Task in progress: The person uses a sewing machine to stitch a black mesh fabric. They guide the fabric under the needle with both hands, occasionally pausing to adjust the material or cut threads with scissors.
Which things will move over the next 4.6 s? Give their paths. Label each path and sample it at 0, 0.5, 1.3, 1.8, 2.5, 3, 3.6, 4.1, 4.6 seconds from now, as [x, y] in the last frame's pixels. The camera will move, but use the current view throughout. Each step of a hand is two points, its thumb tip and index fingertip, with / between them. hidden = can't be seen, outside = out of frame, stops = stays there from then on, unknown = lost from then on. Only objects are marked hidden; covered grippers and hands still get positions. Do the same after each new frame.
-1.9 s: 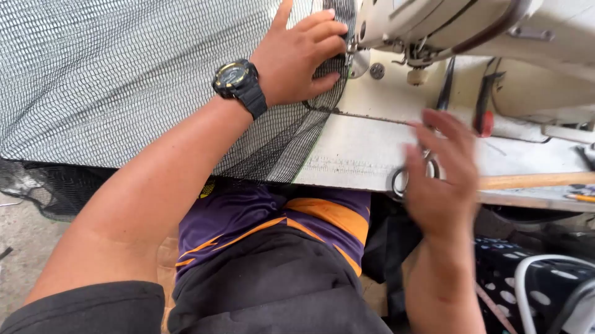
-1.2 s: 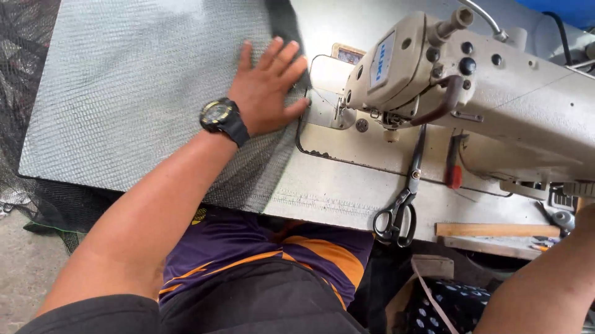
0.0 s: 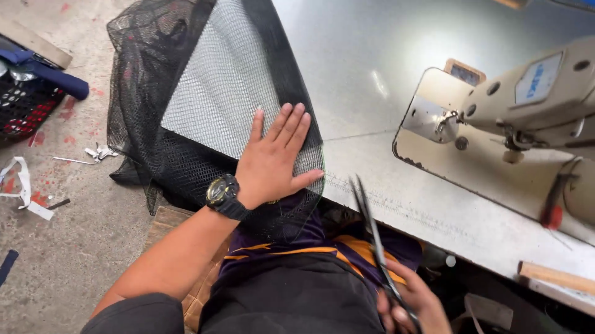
black mesh fabric: [218, 121] [216, 128] [219, 178] [258, 195] [230, 183] [273, 200] [239, 226] [234, 191] [261, 213]
black-handled scissors: [379, 255] [406, 250] [526, 225] stops
left hand: [322, 174]/[308, 114] [304, 179]/[310, 157] outside/[390, 316] [310, 123]/[287, 71] [373, 310]/[388, 287] [288, 85]/[274, 60] [173, 194]/[177, 220] [114, 218]/[126, 222] [296, 58]/[256, 58]
right hand: [397, 305]/[388, 260] [390, 277]/[412, 247] [329, 253]/[331, 262] [418, 326]/[419, 308] [360, 203]/[356, 202] [437, 327]/[438, 327] [378, 205]/[337, 151] [310, 76]/[324, 81] [403, 303]/[399, 274]

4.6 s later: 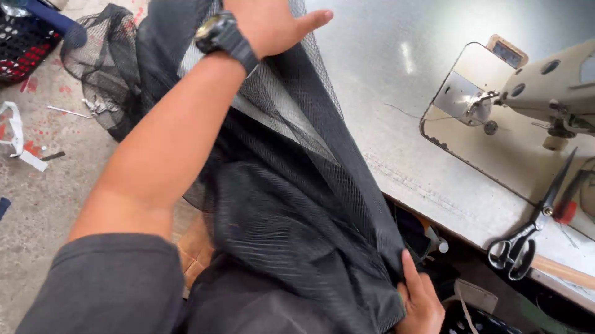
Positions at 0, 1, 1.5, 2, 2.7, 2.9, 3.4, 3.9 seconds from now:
black mesh fabric: [274, 181] [253, 175] [268, 188] [305, 175] [283, 140] [299, 147] [314, 139] [321, 134]
left hand: [331, 14]/[283, 11] [113, 158]/[121, 131] [332, 20]/outside outside [392, 194]/[421, 140] [411, 230]/[438, 191] [429, 184]/[451, 155] [427, 197]/[445, 171]
right hand: [407, 282]/[407, 254] [417, 53]/[432, 48] [375, 264]/[378, 284] [463, 266]/[499, 258] [419, 264]/[416, 245] [464, 204]/[481, 186] [486, 162]/[516, 151] [502, 116]/[498, 133]

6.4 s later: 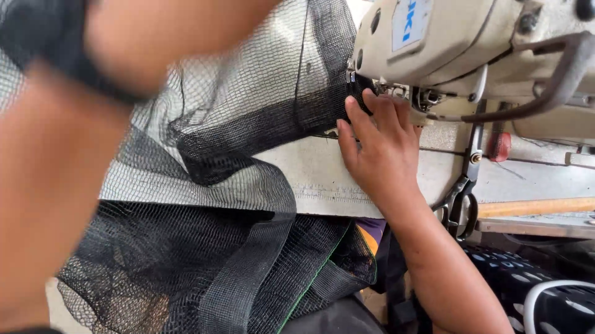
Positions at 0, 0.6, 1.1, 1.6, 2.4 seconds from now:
black mesh fabric: [209, 176] [179, 189] [191, 186] stops
left hand: [293, 40]/[302, 23] [331, 76]/[335, 41] [336, 68]/[341, 45] [322, 76]/[345, 43] [342, 82]/[348, 37]

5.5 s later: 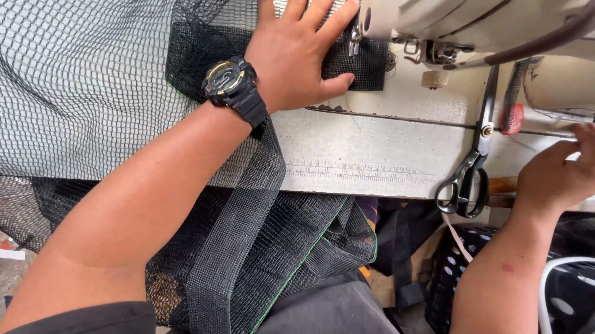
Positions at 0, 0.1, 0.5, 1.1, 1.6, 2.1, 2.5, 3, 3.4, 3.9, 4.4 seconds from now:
black mesh fabric: [181, 162] [179, 165] [177, 165] [164, 165] [175, 152] [178, 150] [175, 147] [172, 149] stops
left hand: [351, 74]/[352, 2] [352, 72]/outside [357, 72]/outside [358, 85]/outside [331, 116]/[346, 80] [329, 116]/[342, 87] [327, 110]/[341, 79] [330, 104]/[341, 67] [330, 104]/[344, 64] [326, 101]/[340, 63] [326, 106]/[341, 70]

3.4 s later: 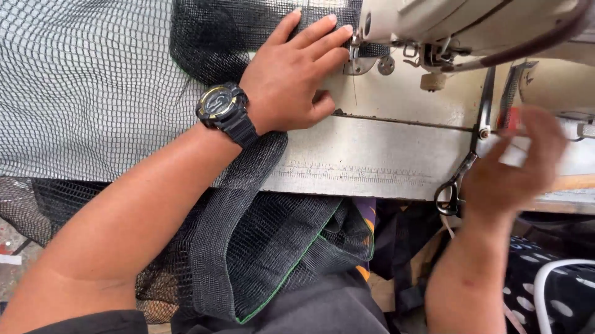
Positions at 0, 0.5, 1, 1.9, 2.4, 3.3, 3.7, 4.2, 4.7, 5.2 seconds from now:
black mesh fabric: [167, 139] [166, 143] [165, 139] [165, 142] [166, 140] [156, 141] [157, 144] [163, 156] [180, 174] [180, 165]
left hand: [331, 95]/[345, 54] [327, 91]/[341, 53] [327, 97]/[342, 60] [329, 108]/[340, 74] [330, 108]/[342, 78] [340, 112]/[342, 80] [298, 118]/[287, 93] [307, 252]/[309, 212] [333, 323]/outside [341, 312]/[322, 320]
right hand: [512, 123]/[518, 107] [569, 151]/[561, 128] [561, 149]/[555, 124] stops

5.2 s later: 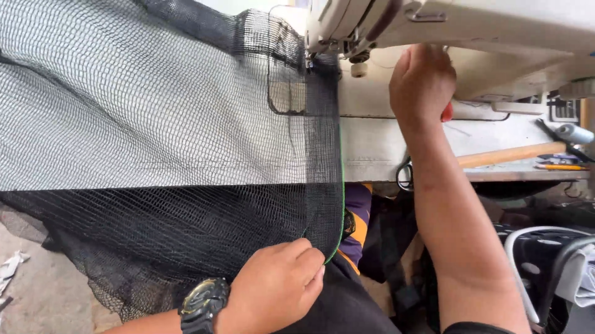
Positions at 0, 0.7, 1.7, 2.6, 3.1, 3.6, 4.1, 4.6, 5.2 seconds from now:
black mesh fabric: [181, 162] [185, 141] [172, 159] [181, 163] [187, 161] [183, 160] [179, 160] [172, 156] [174, 173]
left hand: [321, 270]/[306, 277] [280, 274]/[282, 273] [345, 265]/[337, 263] [340, 138]/[330, 144] [337, 150]/[341, 112] [331, 197]/[340, 158] [312, 144]/[310, 91] [310, 141]/[305, 83] [299, 285]/[297, 219]
right hand: [414, 55]/[415, 65] [364, 41]/[367, 39] [341, 161]/[309, 151] [341, 236]/[321, 227] [347, 241]/[323, 234] [321, 93]/[324, 65] [312, 109]/[320, 74] [308, 96]/[315, 61] [321, 152]/[311, 126]

